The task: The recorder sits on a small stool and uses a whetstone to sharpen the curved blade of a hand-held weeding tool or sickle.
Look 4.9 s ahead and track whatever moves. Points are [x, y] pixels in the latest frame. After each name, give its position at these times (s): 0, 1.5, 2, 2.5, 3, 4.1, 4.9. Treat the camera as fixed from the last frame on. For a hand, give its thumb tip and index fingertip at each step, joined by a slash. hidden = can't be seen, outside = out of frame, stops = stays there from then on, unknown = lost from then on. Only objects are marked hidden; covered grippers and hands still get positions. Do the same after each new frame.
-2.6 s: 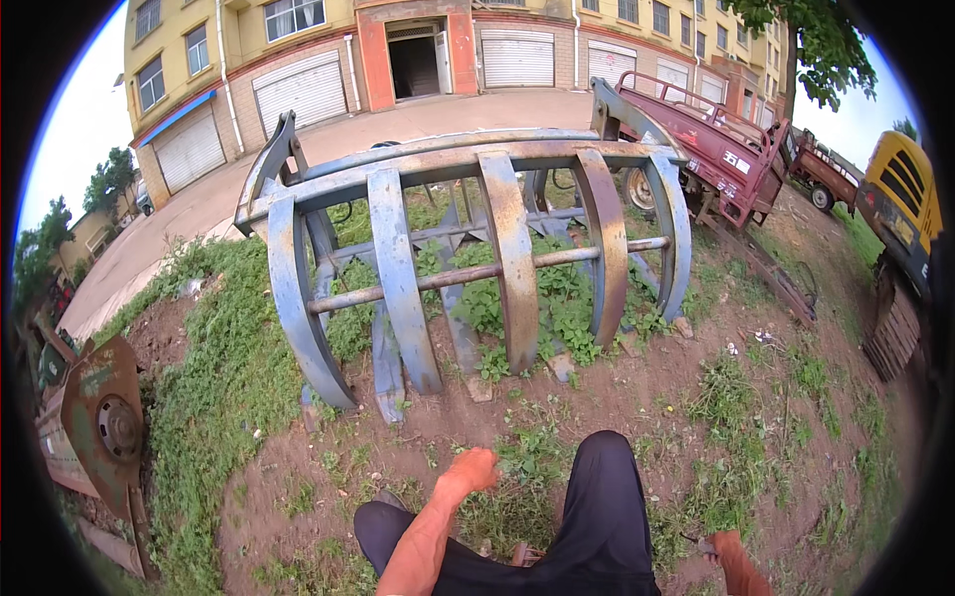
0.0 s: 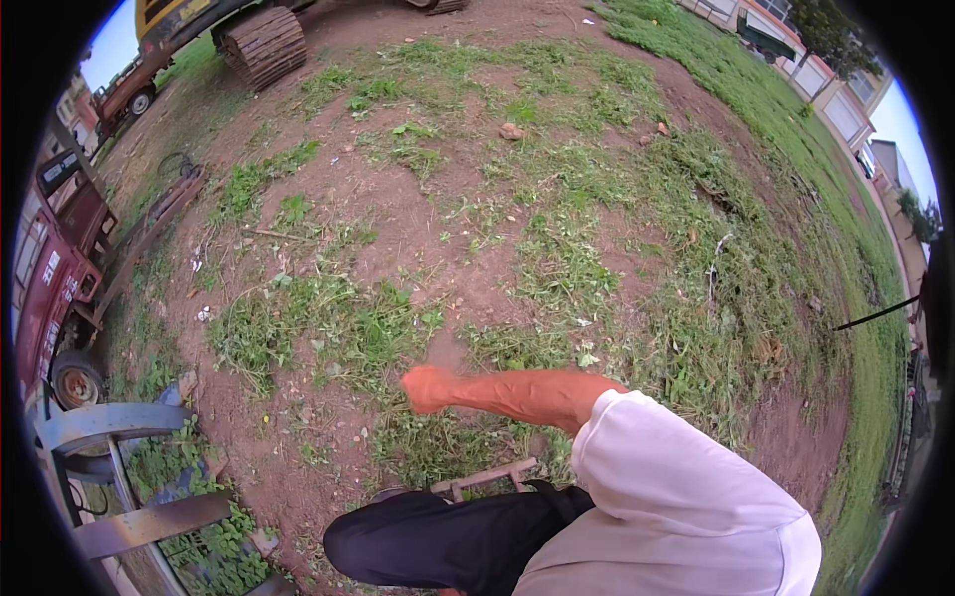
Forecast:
small hand hoe with white-wrapped handle: hidden hidden [480, 421] [368, 378] [265, 354] [462, 326] [360, 344]
small gray whetstone: hidden hidden [308, 535] [315, 505] hidden hidden hidden
pile of cut green weeds: [306, 325] [306, 325] [306, 325] [306, 325] [275, 330] [396, 300] [364, 303]
left hand: [470, 593]/[470, 579] [369, 581]/[363, 569] [311, 532]/[297, 520] [336, 509]/[324, 504] [340, 532]/[322, 517] [337, 523]/[319, 511] [334, 530]/[314, 517]
right hand: [432, 402]/[429, 399] [407, 416]/[402, 413] [502, 431]/[504, 421] [392, 393]/[396, 385] [268, 361]/[281, 365] [472, 338]/[479, 347] [371, 355]/[390, 357]

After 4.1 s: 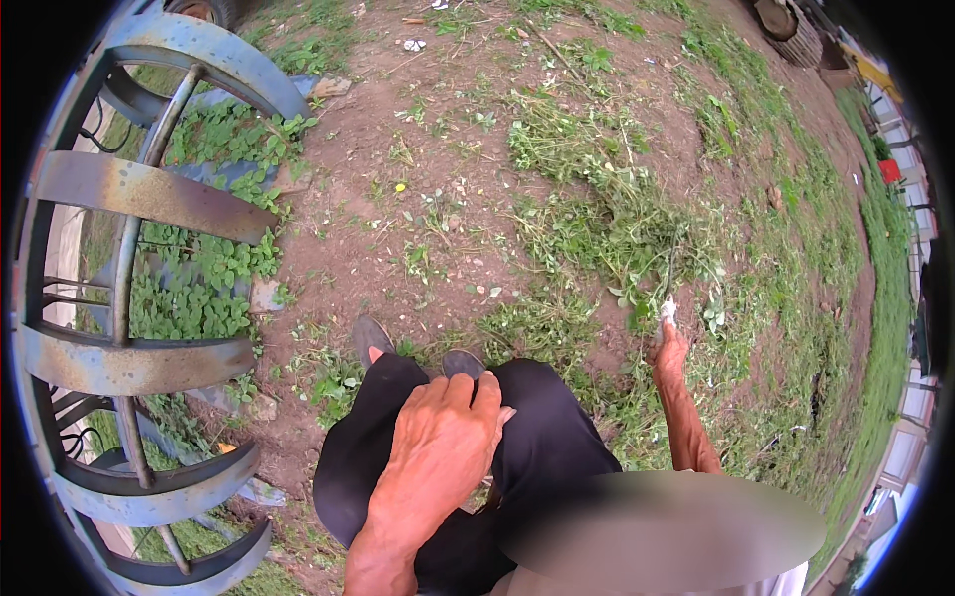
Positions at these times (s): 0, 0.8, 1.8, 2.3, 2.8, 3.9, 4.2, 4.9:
small hand hoe with white-wrapped handle: [668, 298] [570, 216] [592, 243] [673, 351] [636, 371] [605, 280] [615, 321] [700, 313]
pile of cut green weeds: [627, 216] [602, 189] [620, 235] [621, 257] [645, 277] [645, 277] [628, 268] [655, 277]
left hand: [506, 417]/[490, 384] [487, 420]/[471, 385] [490, 398]/[474, 378] [488, 400]/[471, 383] [486, 397]/[471, 373] [481, 392]/[465, 369] [475, 395]/[460, 370] [483, 391]/[466, 374]
right hand: [668, 316]/[661, 326] [573, 236]/[580, 253] [605, 271]/[614, 283] [681, 374]/[689, 378] [644, 397]/[650, 402] [608, 310]/[621, 320] [626, 343]/[639, 348] [699, 338]/[698, 352]

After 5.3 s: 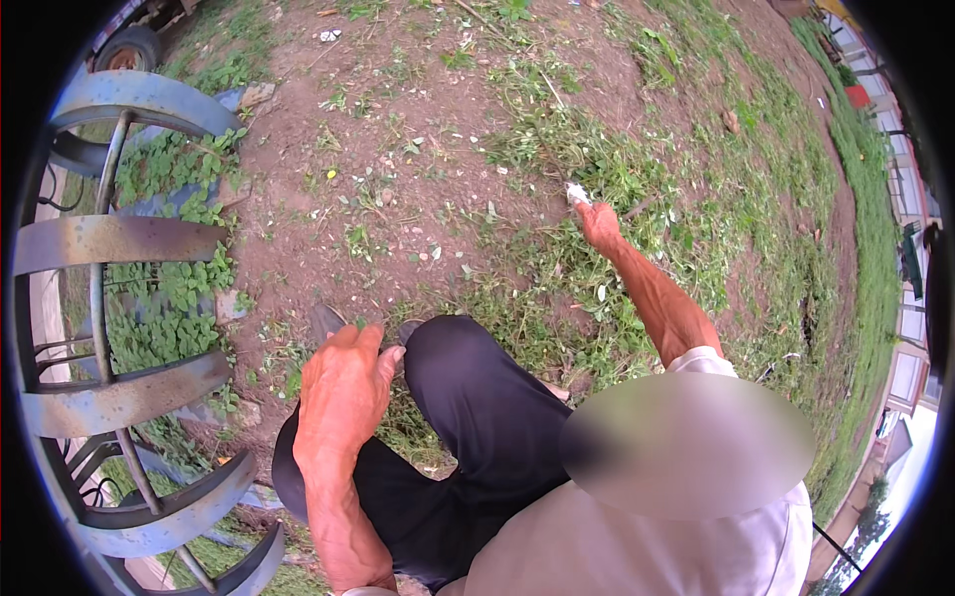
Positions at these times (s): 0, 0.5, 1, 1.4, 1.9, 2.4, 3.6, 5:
small hand hoe with white-wrapped handle: [571, 186] [702, 278] [619, 274] [610, 313] [677, 322] [612, 367] [616, 374] [694, 400]
pile of cut green weeds: [597, 186] [637, 242] [629, 225] [613, 232] [649, 246] [633, 260] [628, 265] [647, 267]
right hand: [580, 206]/[590, 223] [697, 288]/[693, 310] [615, 302]/[615, 312] [621, 335]/[629, 347] [680, 342]/[672, 358] [626, 386]/[627, 400] [636, 384]/[633, 400] [708, 412]/[704, 427]

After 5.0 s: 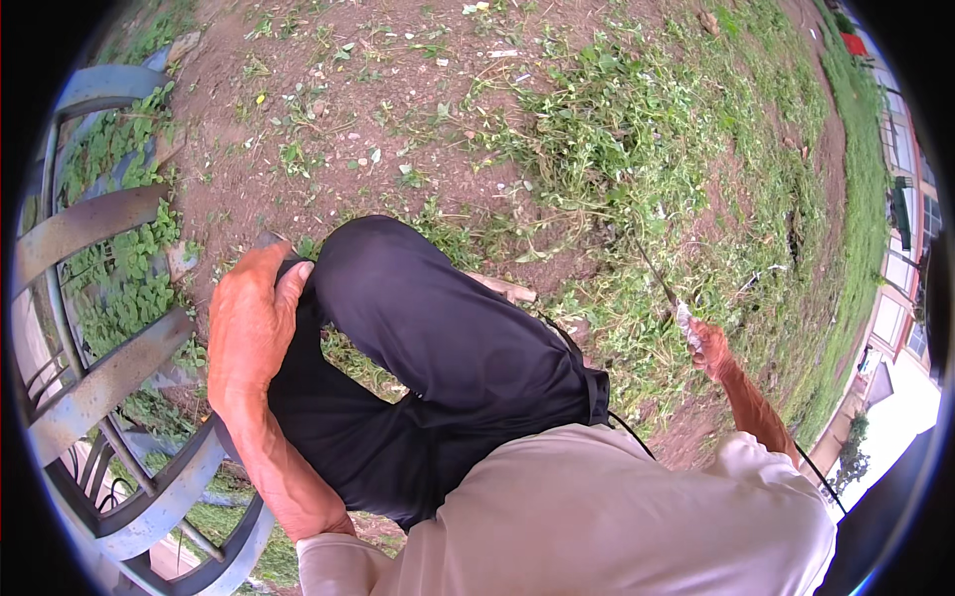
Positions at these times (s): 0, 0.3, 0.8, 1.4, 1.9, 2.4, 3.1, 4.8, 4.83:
small hand hoe with white-wrapped handle: [676, 304] [581, 302] [560, 264] [514, 294] [514, 294] [500, 287] [575, 272] [708, 275] [707, 275]
left hand: [303, 268]/[285, 249] [302, 271]/[286, 252] [292, 281]/[275, 263] [295, 286]/[276, 269] [296, 285]/[279, 268] [295, 287]/[277, 267] [291, 288]/[275, 268] [301, 264]/[286, 242] [299, 266]/[284, 245]
right hand: [692, 318]/[688, 335] [613, 310]/[615, 329] [584, 276]/[585, 289] [539, 303]/[541, 310] [533, 298]/[542, 315] [524, 297]/[525, 308] [597, 281]/[598, 300] [703, 283]/[702, 301] [703, 286]/[700, 307]

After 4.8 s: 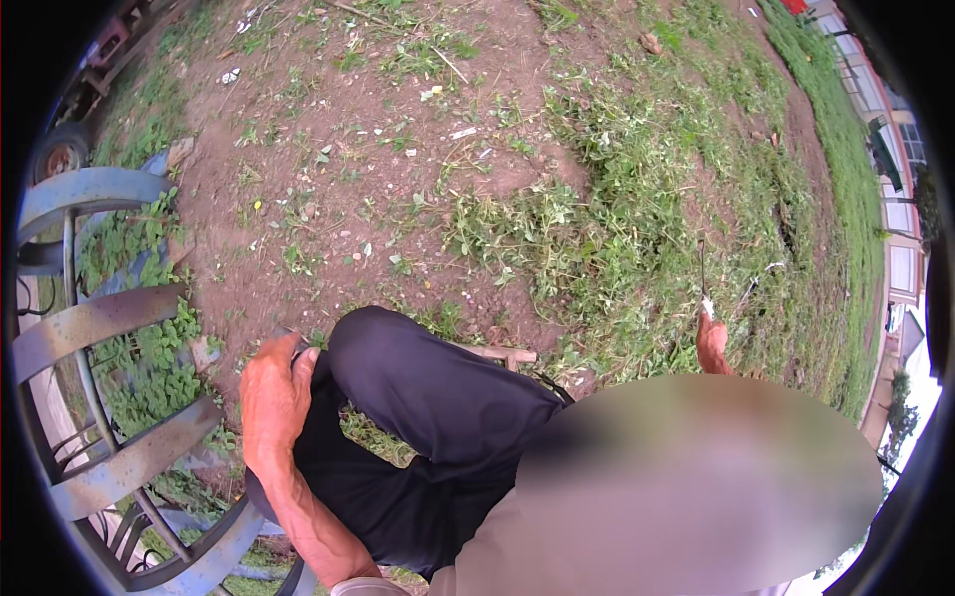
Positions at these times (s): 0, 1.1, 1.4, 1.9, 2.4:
small hand hoe with white-wrapped handle: [704, 297] [696, 327] [712, 291] [619, 175] [708, 284]
pile of cut green weeds: [612, 216] [641, 225] [651, 218] [638, 208] [674, 238]
right hand: [703, 308]/[704, 329] [700, 349]/[708, 360] [707, 309]/[700, 326] [624, 187]/[630, 209] [702, 287]/[700, 302]

